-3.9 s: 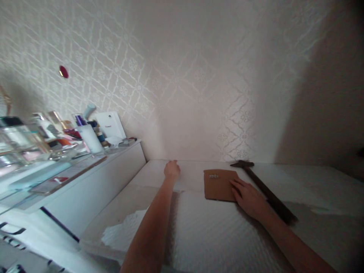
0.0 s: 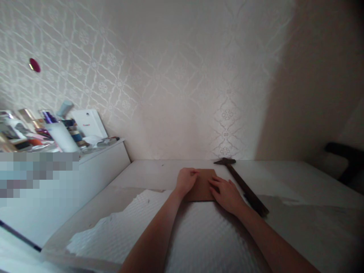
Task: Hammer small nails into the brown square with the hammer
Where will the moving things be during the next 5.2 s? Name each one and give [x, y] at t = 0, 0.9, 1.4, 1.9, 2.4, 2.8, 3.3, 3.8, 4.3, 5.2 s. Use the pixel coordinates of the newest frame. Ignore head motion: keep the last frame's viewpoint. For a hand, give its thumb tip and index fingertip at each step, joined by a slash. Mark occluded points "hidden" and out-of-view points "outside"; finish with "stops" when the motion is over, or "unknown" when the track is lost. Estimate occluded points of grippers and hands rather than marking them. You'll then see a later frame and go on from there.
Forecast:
hammer with dark handle: [240, 181] [240, 181] [240, 181] [240, 181] [240, 179] [230, 174] [219, 179] [218, 180] stops
brown square board: [201, 185] [201, 185] [201, 185] [205, 185] [200, 186] [196, 179] stops
left hand: [197, 174]/[199, 173] [197, 175]/[199, 175] [197, 175]/[199, 176] [204, 176]/[206, 175] [226, 199]/[222, 189] [215, 192]/[218, 183] [207, 188]/[195, 179] stops
right hand: [212, 187]/[208, 181] [212, 187]/[208, 181] [211, 187]/[208, 181] [221, 182]/[216, 176] [245, 184]/[242, 175] [229, 176]/[229, 169] [218, 184]/[216, 172] stops

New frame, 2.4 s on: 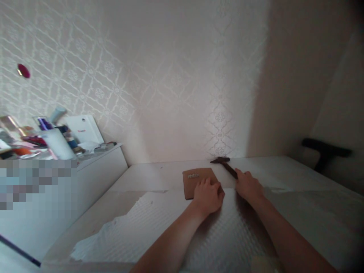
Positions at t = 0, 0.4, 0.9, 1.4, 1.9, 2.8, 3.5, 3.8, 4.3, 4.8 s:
hammer with dark handle: [234, 175] [226, 171] [217, 175] [215, 177] stops
brown square board: [200, 184] [196, 177] stops
left hand: [224, 193]/[220, 185] [214, 188]/[215, 180] [206, 186]/[194, 179] stops
right hand: [239, 179]/[236, 171] [225, 172]/[225, 166] [216, 180]/[213, 170] stops

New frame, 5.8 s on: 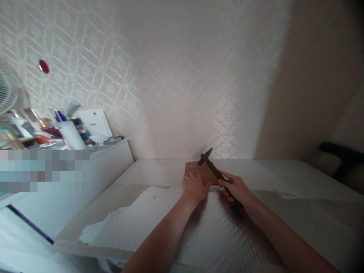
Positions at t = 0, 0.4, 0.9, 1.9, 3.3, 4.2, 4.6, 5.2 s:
hammer with dark handle: [219, 177] [219, 177] [219, 177] [219, 177] [234, 174] [240, 178] stops
brown square board: [201, 174] [201, 173] [201, 173] [201, 174] [206, 177] [210, 183] stops
left hand: [210, 183]/[198, 175] [210, 183]/[198, 176] [210, 184]/[198, 175] [211, 183]/[199, 176] [214, 189]/[204, 182] [213, 183]/[208, 174] stops
right hand: [218, 181]/[216, 170] [218, 181]/[217, 171] [218, 181]/[216, 170] [218, 181]/[216, 170] [236, 180]/[233, 171] [221, 183]/[218, 175] stops

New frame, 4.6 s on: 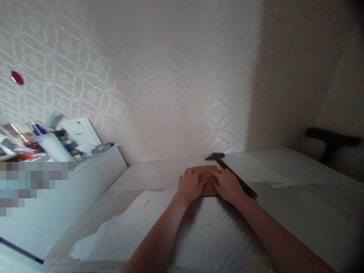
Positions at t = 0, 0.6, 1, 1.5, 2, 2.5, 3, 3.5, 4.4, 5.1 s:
hammer with dark handle: [232, 172] [232, 172] [232, 172] [232, 172] [232, 172] [232, 172] [232, 172] [232, 172] [230, 171] [217, 171]
brown square board: [204, 180] [204, 180] [203, 181] [203, 181] [203, 181] [203, 181] [203, 181] [203, 181] [203, 180] [197, 171]
small nail: [159, 165] [159, 165] [158, 165] [157, 164] [178, 156] [203, 165] hidden hidden hidden hidden
left hand: [206, 180]/[201, 172] [204, 179]/[200, 170] [172, 160]/[174, 157] [158, 166]/[157, 166] [178, 157]/[178, 157] [202, 167]/[204, 166] [201, 171]/[204, 171] [201, 173]/[204, 172] [229, 192]/[220, 183] [216, 181]/[211, 173]
right hand: [214, 180]/[211, 172] [213, 180]/[210, 172] [210, 179]/[208, 169] [211, 178]/[207, 170] [210, 178]/[207, 171] [210, 179]/[207, 174] [210, 179]/[206, 173] [210, 180]/[207, 174] [233, 175]/[232, 163] [217, 174]/[213, 165]

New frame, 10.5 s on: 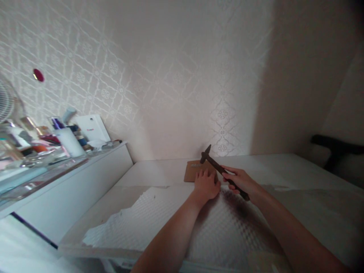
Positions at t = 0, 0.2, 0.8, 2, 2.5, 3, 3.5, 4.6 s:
hammer with dark handle: [222, 171] [223, 170] [223, 170] [222, 173] [222, 171] [223, 171] [236, 167] [316, 174]
brown square board: [200, 171] [201, 171] [201, 171] [200, 171] [200, 172] [200, 172] [201, 172] [247, 177]
right hand: [223, 174]/[219, 166] [223, 174]/[219, 166] [223, 175]/[219, 166] [223, 175]/[219, 166] [223, 175]/[220, 166] [223, 175]/[220, 166] [238, 173]/[235, 163] [320, 179]/[314, 170]

